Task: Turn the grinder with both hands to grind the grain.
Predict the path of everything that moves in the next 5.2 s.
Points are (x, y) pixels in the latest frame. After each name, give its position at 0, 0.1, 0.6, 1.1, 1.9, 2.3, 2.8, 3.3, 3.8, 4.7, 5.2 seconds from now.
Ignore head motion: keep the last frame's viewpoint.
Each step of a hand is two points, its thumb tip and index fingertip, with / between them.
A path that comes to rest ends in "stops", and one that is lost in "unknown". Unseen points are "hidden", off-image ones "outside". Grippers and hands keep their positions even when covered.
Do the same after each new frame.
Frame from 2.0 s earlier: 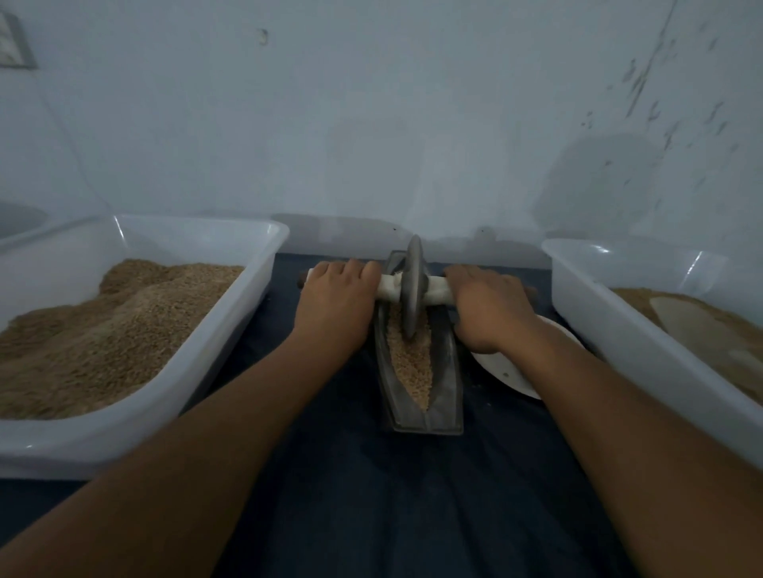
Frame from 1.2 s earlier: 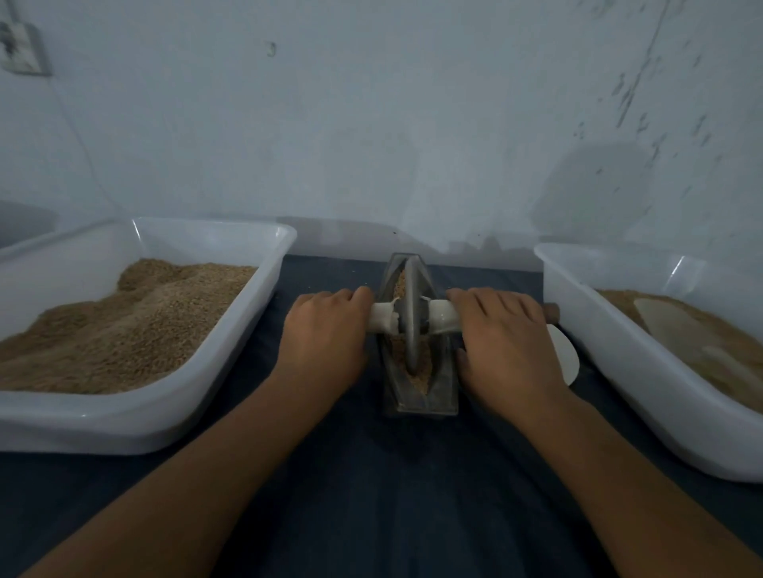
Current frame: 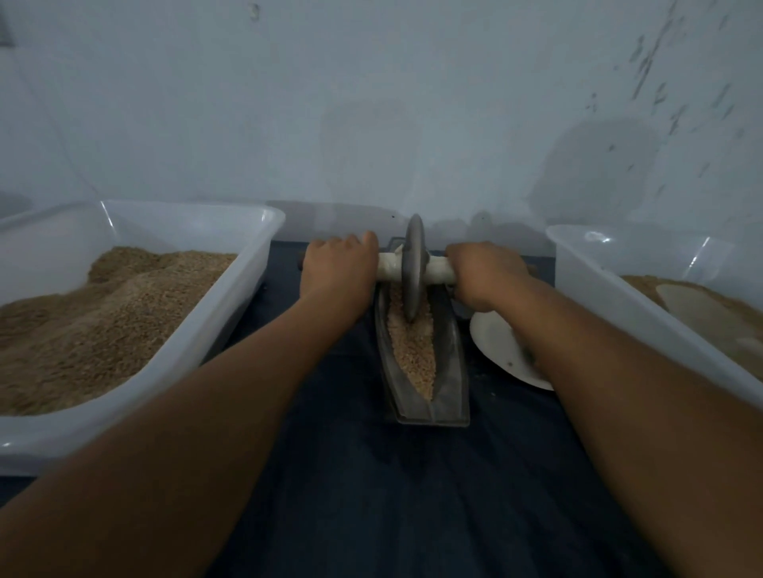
metal grinding wheel with wrapped handles: (414, 267) (417, 268) (417, 284) (417, 306) (420, 306) (417, 287) (415, 276) (416, 291) (423, 306) (417, 279) (418, 275)
left hand: (358, 272)/(361, 249) (362, 267)/(364, 248) (364, 291)/(362, 276) (360, 310)/(357, 297) (360, 313)/(362, 287) (357, 289)/(361, 266) (362, 273)/(364, 254) (362, 288)/(364, 275) (360, 315)/(363, 292) (359, 281)/(362, 265) (362, 267)/(364, 258)
right hand: (456, 287)/(453, 269) (458, 289)/(453, 271) (460, 284)/(462, 280) (466, 322)/(471, 309) (463, 320)/(462, 301) (457, 305)/(456, 284) (455, 298)/(451, 278) (460, 294)/(458, 287) (477, 311)/(474, 311) (455, 294)/(454, 281) (453, 291)/(450, 278)

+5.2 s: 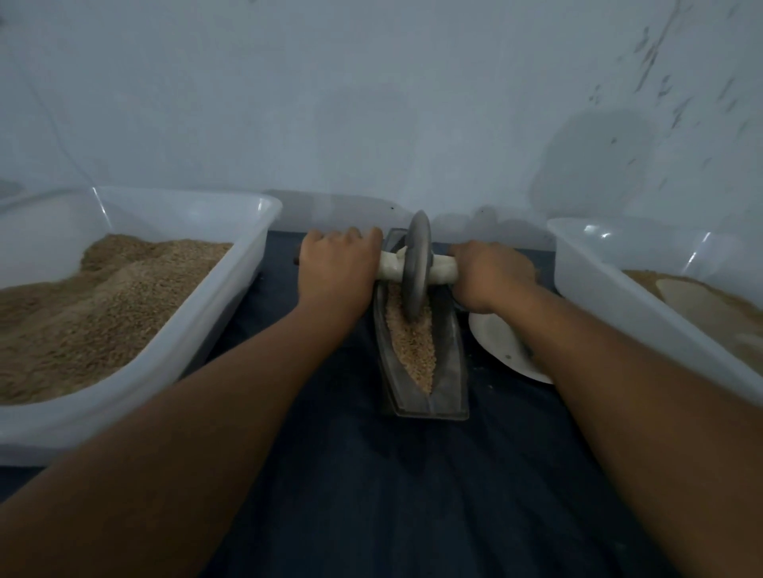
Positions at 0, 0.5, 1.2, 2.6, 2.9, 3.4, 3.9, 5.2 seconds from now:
metal grinding wheel with wrapped handles: (417, 267) (419, 291) (418, 281) (420, 292) (423, 301) (417, 275) (418, 258) (433, 283)
left hand: (360, 258)/(362, 249) (356, 282)/(361, 274) (354, 282)/(360, 270) (355, 288)/(361, 277) (350, 299)/(357, 288) (356, 272)/(358, 263) (360, 248)/(363, 240) (363, 285)/(377, 259)
right hand: (451, 283)/(449, 270) (473, 301)/(471, 288) (458, 293)/(465, 280) (468, 293)/(467, 292) (471, 303)/(463, 298) (461, 285)/(458, 274) (451, 278)/(444, 262) (485, 301)/(469, 284)

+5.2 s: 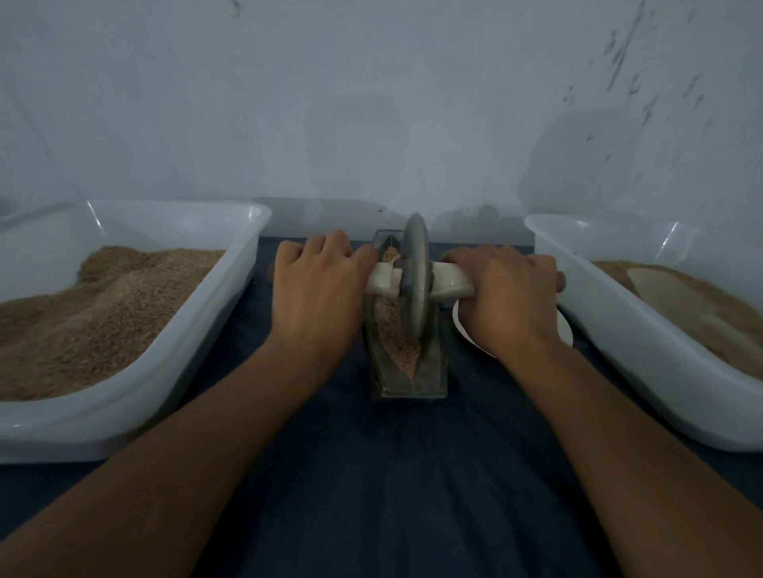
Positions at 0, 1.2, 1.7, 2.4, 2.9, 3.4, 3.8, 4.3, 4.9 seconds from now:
metal grinding wheel with wrapped handles: (416, 279) (405, 296) (405, 282) (403, 261) (402, 278) (402, 292) (401, 274) (405, 259) (403, 277)
left hand: (350, 284)/(363, 259) (334, 302)/(349, 288) (343, 288)/(350, 258) (350, 261)/(359, 231) (352, 286)/(360, 246) (343, 309)/(363, 243) (339, 283)/(352, 251) (347, 255)/(355, 235) (349, 282)/(359, 237)
right hand: (466, 294)/(450, 278) (448, 305)/(434, 284) (440, 291)/(432, 263) (435, 280)/(425, 252) (439, 284)/(437, 267) (446, 295)/(444, 284) (440, 278)/(438, 262) stops

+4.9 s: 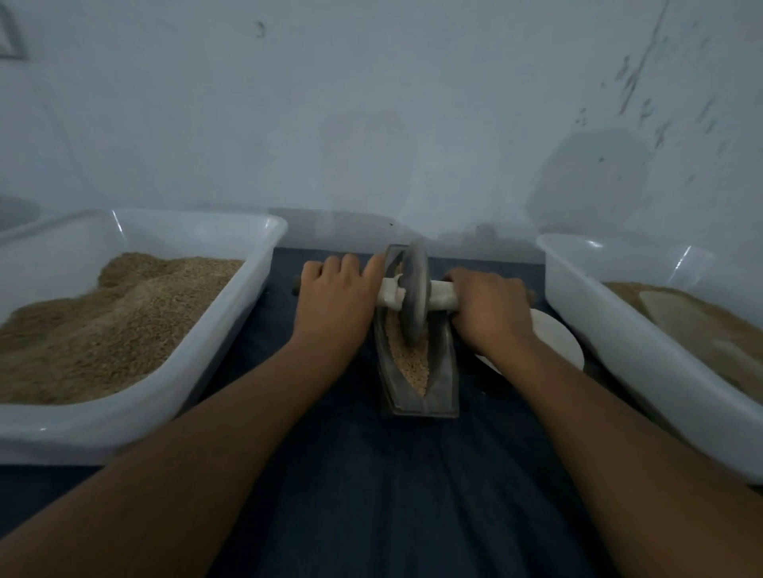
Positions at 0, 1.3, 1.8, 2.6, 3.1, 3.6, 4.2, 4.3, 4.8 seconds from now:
metal grinding wheel with wrapped handles: (415, 293) (417, 276) (413, 291) (414, 294) (409, 302) (417, 310) (416, 290) (416, 286) (418, 276)
left hand: (361, 296)/(372, 252) (362, 269)/(371, 242) (362, 286)/(369, 257) (343, 296)/(370, 238) (351, 310)/(368, 258) (359, 315)/(369, 277) (360, 296)/(372, 261) (362, 285)/(373, 255) (365, 268)/(378, 244)
right hand: (450, 300)/(446, 282) (449, 299)/(445, 280) (446, 295)/(440, 281) (444, 298)/(439, 292) (450, 309)/(448, 303) (466, 320)/(460, 325) (447, 303)/(437, 278) stops

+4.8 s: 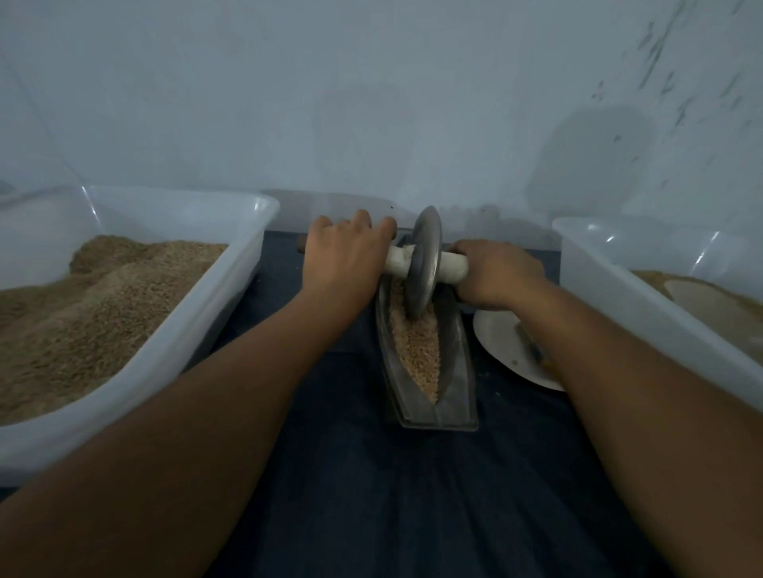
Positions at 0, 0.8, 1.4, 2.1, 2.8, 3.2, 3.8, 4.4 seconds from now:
metal grinding wheel with wrapped handles: (423, 263) (431, 300) (425, 310) (421, 284) (418, 260) (419, 275) (422, 300) (418, 283)
left hand: (365, 253)/(379, 227) (361, 291)/(378, 265) (353, 310)/(367, 288) (357, 281)/(369, 257) (363, 259)/(372, 237) (366, 270)/(368, 258) (360, 302)/(370, 269) (361, 271)/(364, 259)
right hand: (452, 291)/(442, 260) (470, 314)/(467, 299) (479, 319)/(473, 306) (459, 302)/(462, 285) (454, 287)/(455, 269) (460, 291)/(455, 282) (466, 323)/(475, 300) (463, 301)/(463, 287)

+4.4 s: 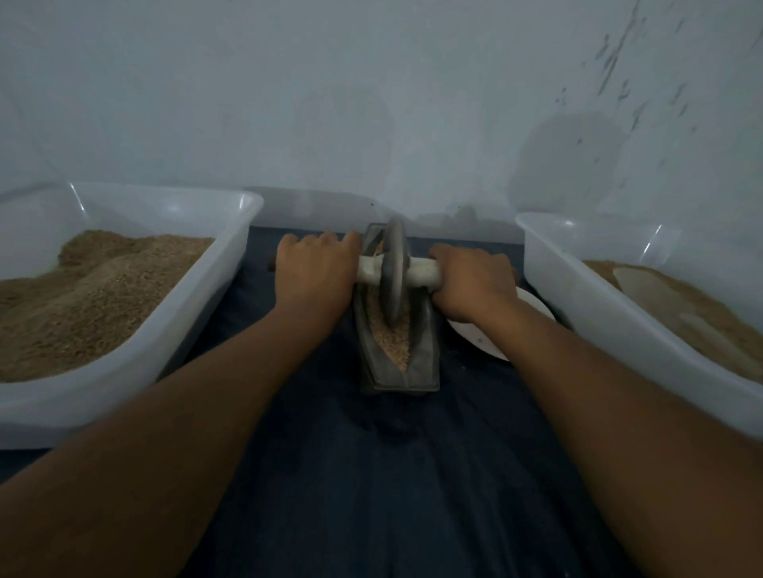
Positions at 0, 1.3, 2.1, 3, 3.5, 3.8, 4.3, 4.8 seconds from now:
metal grinding wheel with wrapped handles: (393, 271) (397, 275) (399, 283) (396, 255) (396, 268) (400, 284) (396, 286) (395, 263)
left hand: (341, 260)/(343, 249) (335, 273)/(342, 253) (335, 279)/(342, 267) (345, 240)/(349, 233) (337, 265)/(345, 248) (330, 275)/(342, 264) (323, 289)/(332, 276) (338, 252)/(344, 243)
right hand: (435, 287)/(435, 274) (432, 294)/(434, 272) (444, 298)/(450, 287) (429, 279)/(427, 261) (428, 289)/(441, 271) (437, 306)/(447, 288) (446, 287)/(447, 280) (434, 280)/(439, 270)

